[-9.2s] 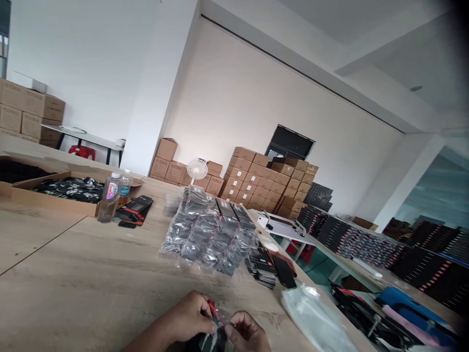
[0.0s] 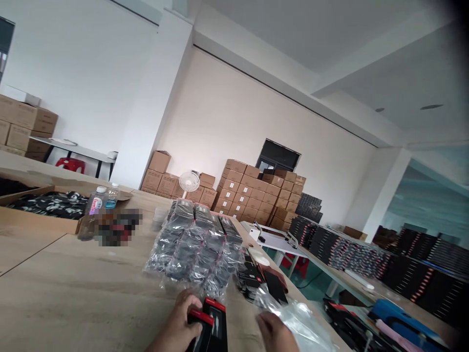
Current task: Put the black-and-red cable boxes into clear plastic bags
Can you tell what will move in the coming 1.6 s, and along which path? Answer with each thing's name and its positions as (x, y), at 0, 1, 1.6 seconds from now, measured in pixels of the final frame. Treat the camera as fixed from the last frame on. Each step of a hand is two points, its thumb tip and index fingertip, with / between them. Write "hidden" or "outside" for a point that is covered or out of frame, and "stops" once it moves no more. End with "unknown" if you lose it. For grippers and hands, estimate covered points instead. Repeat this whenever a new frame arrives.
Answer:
black-and-red cable box: (199, 331) (195, 344) (193, 347)
clear plastic bag: (282, 313) (210, 333) (207, 336)
left hand: (198, 326)/(201, 308) (204, 322)/(200, 330) (203, 329)/(197, 332)
right hand: (257, 316)/(255, 326) (205, 326)/(208, 338) (204, 333)/(209, 325)

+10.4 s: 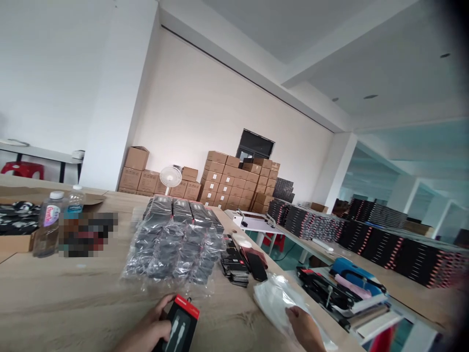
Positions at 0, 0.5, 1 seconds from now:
black-and-red cable box: (178, 328) (179, 337) (173, 339)
clear plastic bag: (284, 305) (194, 322) (186, 319)
left hand: (165, 331)/(178, 296) (184, 315)/(180, 340) (182, 318)/(177, 328)
right hand: (281, 303)/(287, 317) (205, 296)/(203, 307) (188, 326)/(191, 323)

